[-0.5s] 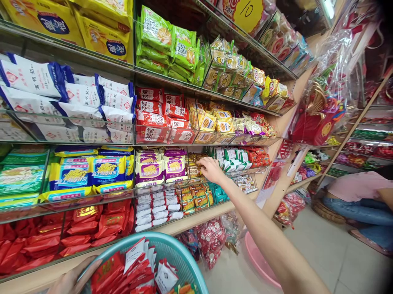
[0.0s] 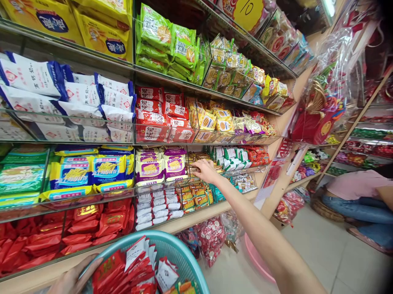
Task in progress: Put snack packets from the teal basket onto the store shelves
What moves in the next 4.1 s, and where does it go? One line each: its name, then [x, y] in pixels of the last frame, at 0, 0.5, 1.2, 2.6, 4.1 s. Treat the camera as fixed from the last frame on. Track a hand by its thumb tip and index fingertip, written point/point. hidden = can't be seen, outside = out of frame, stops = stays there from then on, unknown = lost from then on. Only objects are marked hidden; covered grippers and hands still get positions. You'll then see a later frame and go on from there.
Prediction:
teal plastic basket: hidden [146, 276] outside outside outside
brown and gold snack packet: hidden [196, 168] [199, 163] outside outside
right hand: [195, 172]/[191, 166] [193, 174]/[192, 169] [196, 164]/[199, 162] outside/[112, 272] outside

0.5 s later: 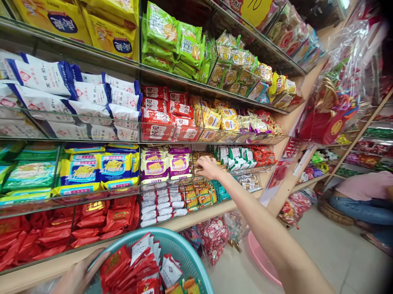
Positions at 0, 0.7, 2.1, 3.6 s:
teal plastic basket: [150, 271] outside outside outside
brown and gold snack packet: [200, 167] [203, 161] outside outside
left hand: [94, 268]/[108, 253] [105, 258]/[109, 252] stops
right hand: [197, 172]/[196, 168] [200, 162]/[203, 160] [106, 292]/[118, 266] outside

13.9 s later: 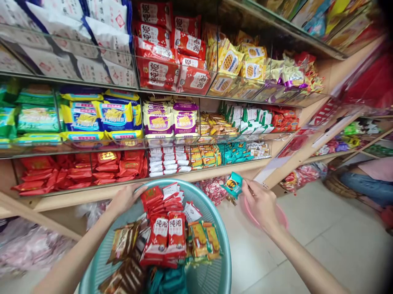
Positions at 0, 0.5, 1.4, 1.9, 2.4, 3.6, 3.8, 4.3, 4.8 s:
teal plastic basket: [157, 245] [158, 276] [158, 275] [157, 273] [155, 275] [155, 266] [154, 270] stops
teal snack packet: [233, 185] [173, 290] outside [183, 292] outside [194, 282] [195, 284] [194, 287] [194, 288]
right hand: [244, 185]/[240, 183] [189, 281]/[183, 281] [194, 289]/[194, 293] [195, 289]/[196, 293] outside [202, 285]/outside [204, 290]/outside [206, 293]/outside [205, 293]/outside

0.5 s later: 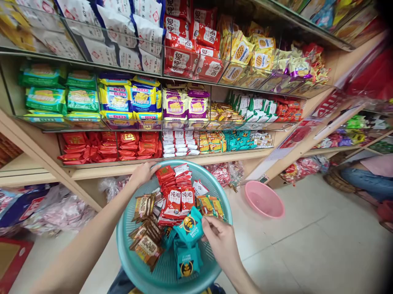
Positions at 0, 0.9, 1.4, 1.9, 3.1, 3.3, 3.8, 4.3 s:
teal snack packet: [190, 226] [196, 235] [196, 233] [214, 239] [203, 232] [204, 233] stops
right hand: [203, 219]/[197, 223] [205, 229]/[204, 235] [206, 229]/[206, 235] [224, 239]/[228, 247] [210, 233]/[205, 240] [211, 236]/[207, 245] stops

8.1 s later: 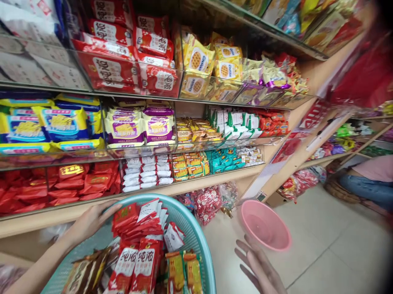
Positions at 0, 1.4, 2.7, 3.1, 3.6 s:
teal plastic basket: [138, 255] [139, 231] [140, 232] [140, 231] [136, 243]
left hand: [120, 208]/[121, 205] [112, 211]/[119, 206] stops
right hand: [248, 243]/[243, 231] [190, 128]/[186, 128] [186, 136]/[180, 133] [184, 137]/[180, 132] [184, 133]/[186, 128]

